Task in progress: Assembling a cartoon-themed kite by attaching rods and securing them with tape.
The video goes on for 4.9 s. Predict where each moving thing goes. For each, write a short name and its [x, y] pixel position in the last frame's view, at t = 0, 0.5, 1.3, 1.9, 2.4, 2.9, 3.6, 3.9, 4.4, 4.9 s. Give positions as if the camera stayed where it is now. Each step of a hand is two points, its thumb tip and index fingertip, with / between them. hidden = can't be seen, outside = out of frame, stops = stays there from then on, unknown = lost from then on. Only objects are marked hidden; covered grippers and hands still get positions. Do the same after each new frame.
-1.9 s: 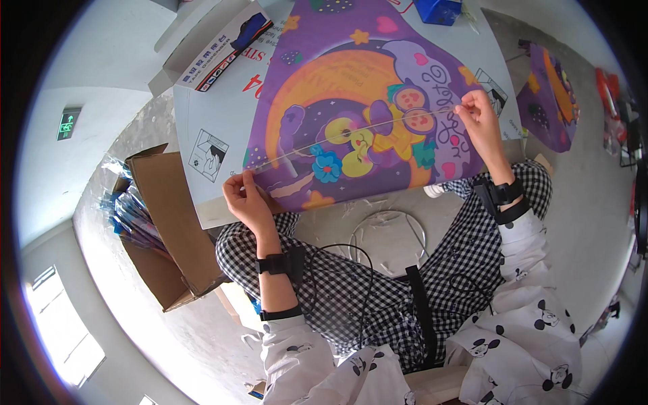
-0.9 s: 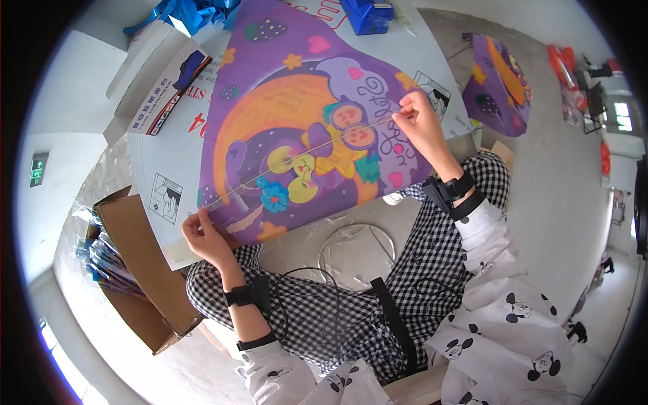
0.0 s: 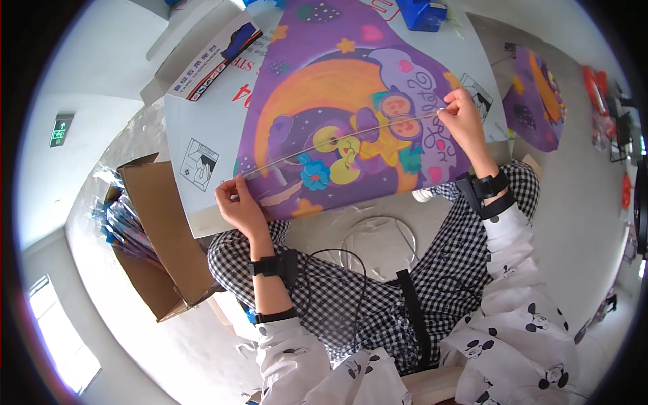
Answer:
thin kite spine rod: [340, 138] [339, 139] [338, 138] [340, 139] [340, 138] [343, 137] [347, 136] [315, 147] [342, 137] [343, 137]
right hand: [439, 110]/[447, 99] [441, 110]/[448, 99] [437, 110]/[445, 99] [436, 110]/[445, 99] [437, 109]/[447, 98] [440, 109]/[452, 103] [445, 100]/[442, 96] [343, 120]/[331, 116] [460, 102]/[450, 96] [291, 140]/[281, 140]

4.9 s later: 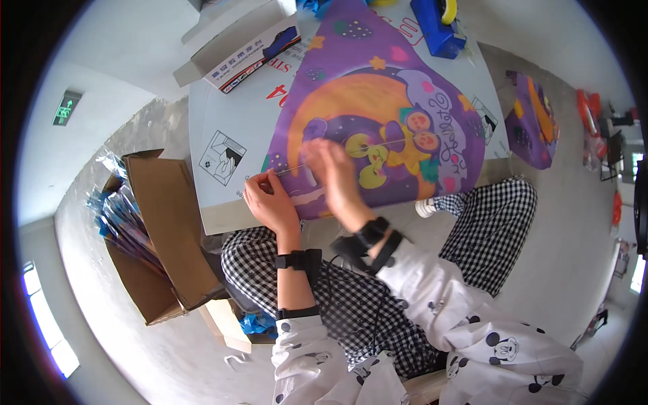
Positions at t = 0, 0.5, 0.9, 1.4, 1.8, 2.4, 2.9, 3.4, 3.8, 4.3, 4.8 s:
purple cartoon kite sheet: [371, 127] [372, 130] [370, 128] [373, 130] [378, 128] [391, 138] [397, 139] [400, 138] [402, 138] [403, 137] [382, 140]
thin kite spine rod: [373, 145] [370, 146] [367, 146] [370, 146] [377, 147] [393, 180] [398, 178] [400, 176] [404, 168] [406, 169] [391, 175]
piece of clear tape: hidden hidden hidden hidden hidden hidden hidden hidden [460, 43] [463, 45] [441, 70]
left hand: [273, 169]/[269, 178] [278, 167]/[271, 175] [265, 172]/[243, 178] [276, 170]/[248, 171] [280, 169]/[258, 170] [277, 210]/[280, 220] [288, 200]/[293, 206] [291, 198]/[293, 204] [295, 192]/[300, 201] [298, 191]/[302, 203] [293, 200]/[301, 204]
right hand: [327, 141]/[314, 140] [323, 176]/[320, 159] [324, 177]/[320, 159] [334, 185]/[328, 165] [340, 194]/[332, 175] [461, 27]/[467, 30] [459, 24]/[456, 28] [458, 43]/[457, 44] [458, 41]/[460, 42] [463, 47]/[465, 46] [438, 65]/[436, 67]

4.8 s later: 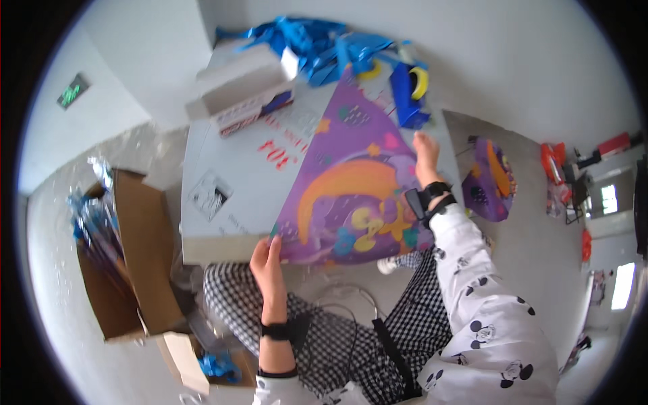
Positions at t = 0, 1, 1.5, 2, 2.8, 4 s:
purple cartoon kite sheet: [359, 192] [358, 191] [358, 195] [360, 190] [355, 191] [318, 164]
thin kite spine rod: [364, 224] hidden hidden hidden [321, 225] [309, 237]
piece of clear tape: [418, 133] [283, 229] [283, 229] [284, 226] [273, 232] [272, 237]
left hand: [275, 237]/[281, 242] [285, 243]/[290, 227] [274, 232]/[288, 228] [280, 228]/[291, 230] [281, 229]/[282, 231] [275, 246]/[254, 239]
right hand: [415, 128]/[414, 130] [288, 225]/[294, 210] [289, 225]/[295, 210] [285, 220]/[301, 209] [317, 238]/[317, 217] [284, 234]/[283, 226]

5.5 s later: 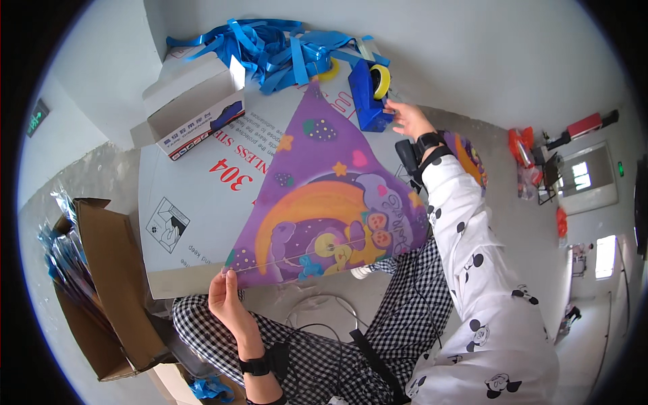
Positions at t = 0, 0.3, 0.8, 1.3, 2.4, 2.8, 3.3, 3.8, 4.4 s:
purple cartoon kite sheet: [329, 211] [335, 210] [328, 212] [323, 214] [280, 231] [280, 231] [304, 201] [272, 218] [273, 223]
thin kite spine rod: [326, 251] [332, 250] [327, 249] [325, 248] [242, 267] [242, 267] [285, 250] [283, 278] [281, 282]
piece of clear tape: hidden hidden [387, 119] [386, 115] [259, 293] [246, 293] [204, 269] [236, 275] [233, 285]
left hand: [231, 270]/[233, 268] [229, 271]/[231, 269] [231, 271]/[231, 268] [235, 267]/[235, 267] [265, 301]/[265, 292] [236, 285]/[244, 281] [198, 274]/[205, 266] [222, 273]/[227, 266] [214, 275]/[224, 268]
right hand: [388, 98]/[388, 104] [387, 95]/[385, 99] [396, 113]/[396, 113] [386, 114]/[389, 114] [285, 296]/[270, 303] [274, 284]/[248, 297] [241, 251]/[228, 236] [247, 284]/[245, 274] [244, 287]/[242, 274]

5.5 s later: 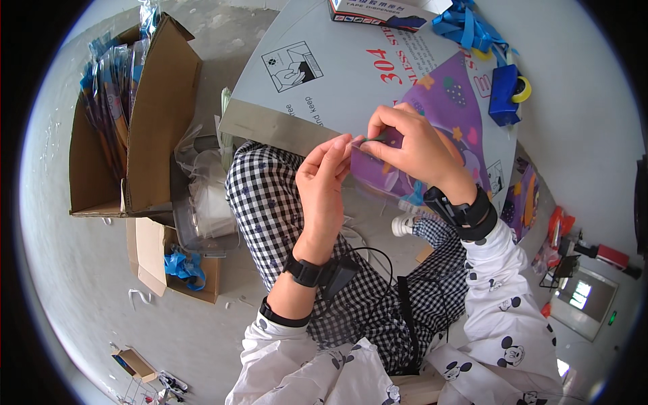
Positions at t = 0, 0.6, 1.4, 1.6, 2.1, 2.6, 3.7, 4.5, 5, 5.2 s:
purple cartoon kite sheet: [446, 132] [447, 126] [449, 130] [456, 132] [420, 156] [419, 140] [409, 133] [414, 126] stops
thin kite spine rod: [397, 168] [406, 169] [404, 176] [409, 177] [407, 186] [412, 144] [416, 139] [423, 123] stops
thin white rod: hidden hidden hidden hidden hidden hidden hidden [513, 95] [514, 107] [506, 147]
left hand: [334, 143]/[347, 136] [312, 139]/[349, 129] [353, 145]/[351, 143] [355, 144]/[351, 143] [306, 124]/[312, 146] [405, 23]/[398, 23] [441, 91]/[462, 66] [369, 132]/[378, 103] outside outside
right hand: [368, 148]/[378, 136] [368, 146]/[378, 133] [372, 149]/[367, 137] [383, 148]/[372, 130] [446, 214]/[461, 192] [421, 234]/[433, 212] [470, 193]/[484, 180] [503, 125]/[506, 129] [505, 147]/[504, 150] [498, 189]/[497, 193]

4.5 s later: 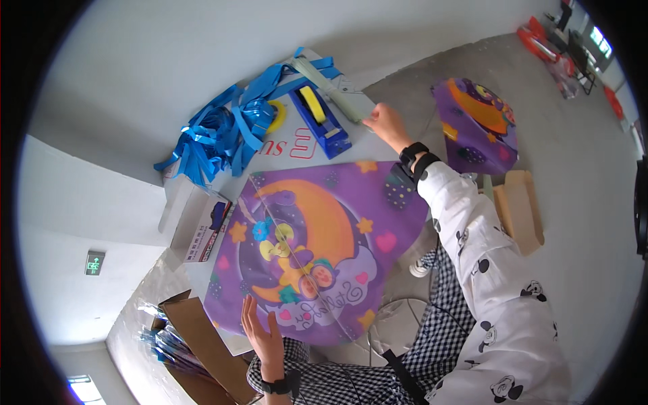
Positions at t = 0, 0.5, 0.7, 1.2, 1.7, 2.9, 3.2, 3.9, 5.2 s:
thin white rod: [334, 93] [345, 102] [372, 156] [360, 257] [351, 240] [347, 236] [341, 237] [283, 326] [353, 397]
thin white rod: hidden hidden [366, 154] [353, 248] [344, 233] [343, 241] [344, 246] [336, 262] [336, 262]
left hand: [267, 314]/[252, 299] [196, 225]/[194, 227] [194, 235]/[190, 237] [201, 231]/[196, 235] [201, 235]/[200, 237] [267, 279]/[269, 270] [320, 272]/[317, 268] [365, 360]/[364, 355] [316, 400]/[309, 392]
right hand: [363, 123]/[372, 118] [386, 136]/[389, 140] [409, 200]/[412, 204] [400, 326]/[402, 327] [392, 305]/[396, 307] [392, 298]/[392, 300] [388, 294]/[386, 295] [394, 368]/[389, 357] [383, 392]/[375, 392]

